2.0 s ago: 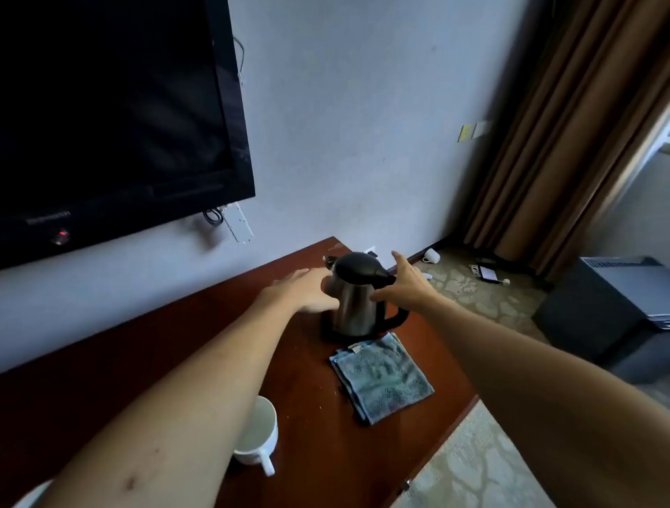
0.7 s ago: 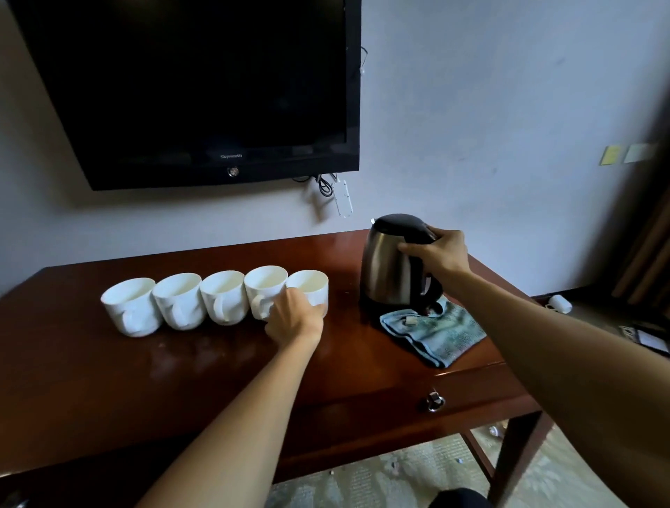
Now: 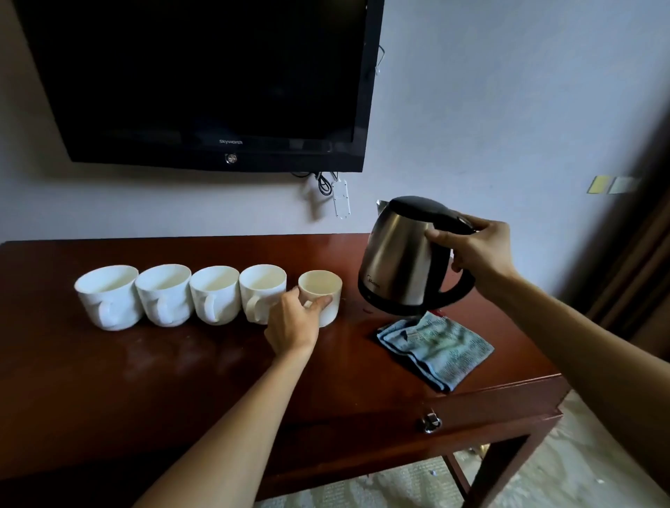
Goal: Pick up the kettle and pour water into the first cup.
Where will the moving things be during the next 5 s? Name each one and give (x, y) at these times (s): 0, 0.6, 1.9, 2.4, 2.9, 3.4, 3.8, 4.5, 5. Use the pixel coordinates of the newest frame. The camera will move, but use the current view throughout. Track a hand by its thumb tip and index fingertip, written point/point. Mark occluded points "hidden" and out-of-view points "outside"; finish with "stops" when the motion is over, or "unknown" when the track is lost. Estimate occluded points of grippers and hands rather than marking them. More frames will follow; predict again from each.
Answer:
stainless steel electric kettle: (408, 257) (402, 307) (396, 302) stops
left hand: (329, 292)/(311, 301) (329, 295)/(308, 289) (334, 292)/(307, 275) stops
right hand: (429, 233)/(436, 219) (420, 279)/(433, 244) (410, 267)/(406, 237) (409, 267)/(406, 235) (406, 267)/(402, 246) (407, 266)/(403, 239) (406, 265)/(402, 238) stops

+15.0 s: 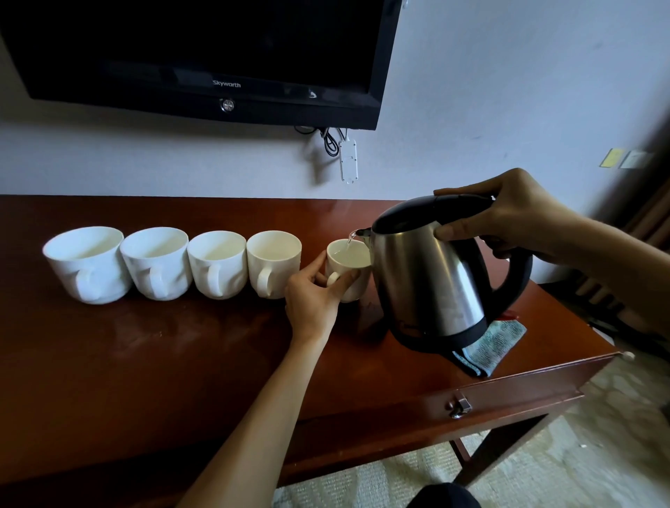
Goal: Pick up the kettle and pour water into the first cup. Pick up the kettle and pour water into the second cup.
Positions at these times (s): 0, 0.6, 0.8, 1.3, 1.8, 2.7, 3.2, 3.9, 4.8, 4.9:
stainless steel electric kettle: (432, 273) (432, 274) (432, 274) (431, 273) (432, 274) (431, 273) (431, 273) (431, 287) (412, 341) (403, 346)
white ceramic cup: (349, 269) (348, 269) (348, 270) (348, 269) (348, 269) (348, 270) (347, 269) (350, 269) (336, 277) (336, 277)
white ceramic cup: (274, 264) (274, 264) (274, 264) (274, 264) (274, 264) (274, 264) (274, 264) (274, 264) (271, 290) (272, 302)
left hand: (360, 265)/(326, 243) (363, 262)/(331, 245) (362, 264)/(329, 246) (359, 263)/(334, 250) (360, 261)/(332, 247) (361, 263)/(332, 249) (360, 261)/(334, 247) (355, 268)/(322, 250) (286, 294)/(247, 272) (283, 307)/(251, 289)
right hand: (439, 235)/(431, 201) (438, 235)/(430, 200) (438, 235)/(430, 200) (436, 235)/(428, 202) (437, 234)/(428, 199) (436, 234)/(427, 198) (435, 234)/(427, 199) (467, 266)/(469, 217) (448, 313)/(460, 248) (434, 311)/(442, 245)

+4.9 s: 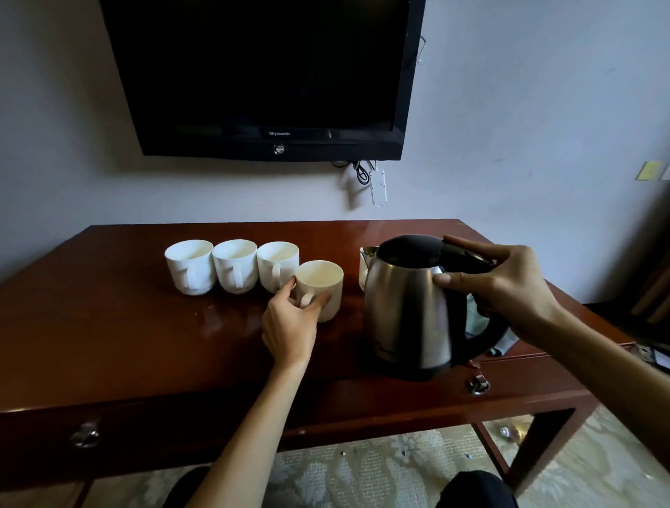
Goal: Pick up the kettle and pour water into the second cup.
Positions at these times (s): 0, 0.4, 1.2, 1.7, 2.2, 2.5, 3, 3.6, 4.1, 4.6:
stainless steel electric kettle: (415, 306) (396, 299) (385, 292) (383, 291) (384, 289) (382, 289) (383, 289) (377, 287) stops
left hand: (328, 290)/(305, 278) (322, 297)/(304, 281) (318, 292)/(293, 271) (316, 292)/(290, 270) (314, 291)/(291, 268) (314, 291)/(287, 263) (315, 295)/(290, 269) stops
right hand: (434, 277)/(441, 235) (402, 260)/(398, 225) (388, 254)/(381, 224) (385, 252)/(376, 222) (387, 253)/(378, 222) (383, 252)/(374, 222) (383, 251)/(373, 220) (375, 252)/(362, 223) stops

